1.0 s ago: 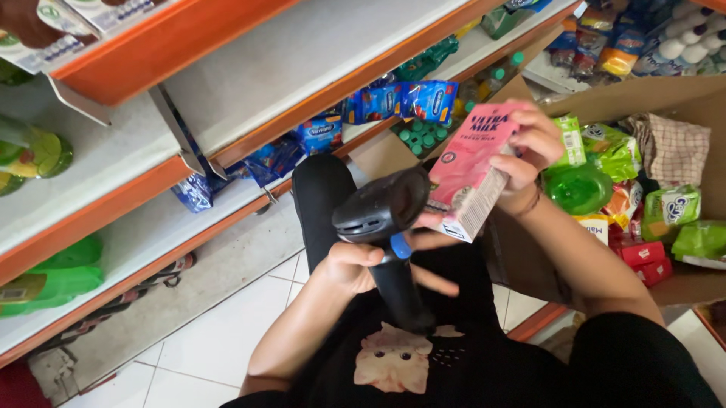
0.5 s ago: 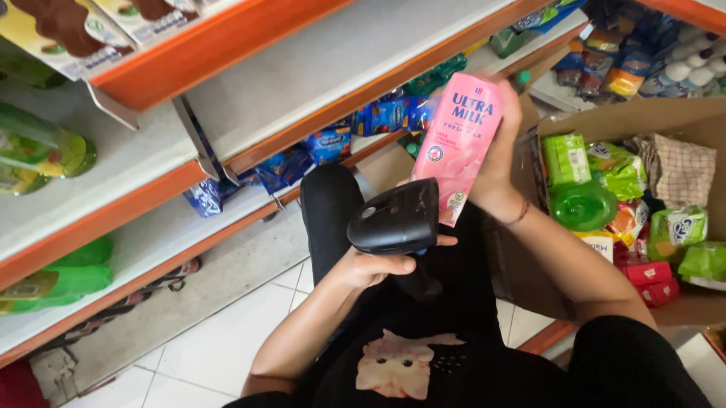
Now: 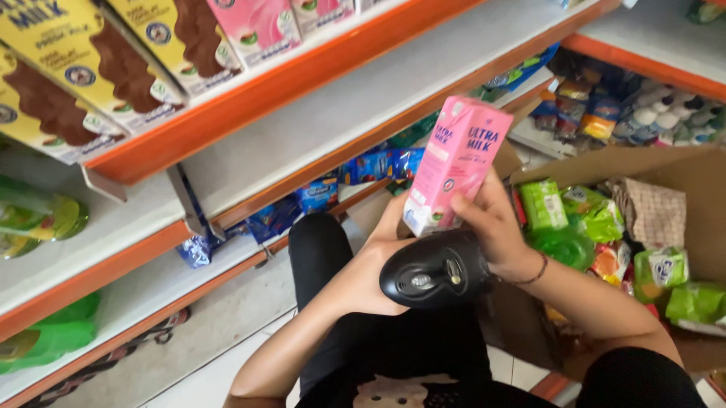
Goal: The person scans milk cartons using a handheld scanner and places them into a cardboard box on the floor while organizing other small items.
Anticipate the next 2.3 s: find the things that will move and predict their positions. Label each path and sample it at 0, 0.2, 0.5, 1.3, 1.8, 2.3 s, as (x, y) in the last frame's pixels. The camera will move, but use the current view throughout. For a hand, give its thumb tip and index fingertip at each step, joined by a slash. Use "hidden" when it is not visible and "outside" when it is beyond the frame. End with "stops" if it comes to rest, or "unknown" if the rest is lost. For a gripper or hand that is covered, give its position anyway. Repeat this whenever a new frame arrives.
pink Ultra Milk carton: (456, 164) (538, 22) outside outside outside outside
black handheld barcode scanner: (433, 272) (426, 206) (401, 150) (382, 114) (381, 117) (388, 116)
left hand: (429, 293)/(445, 241) (427, 204)/(431, 144) (389, 135)/(396, 82) (358, 99)/(358, 48) (351, 91)/(355, 53) (360, 86)/(361, 55)
right hand: (451, 196)/(453, 155) (508, 72)/(537, 13) outside outside outside outside

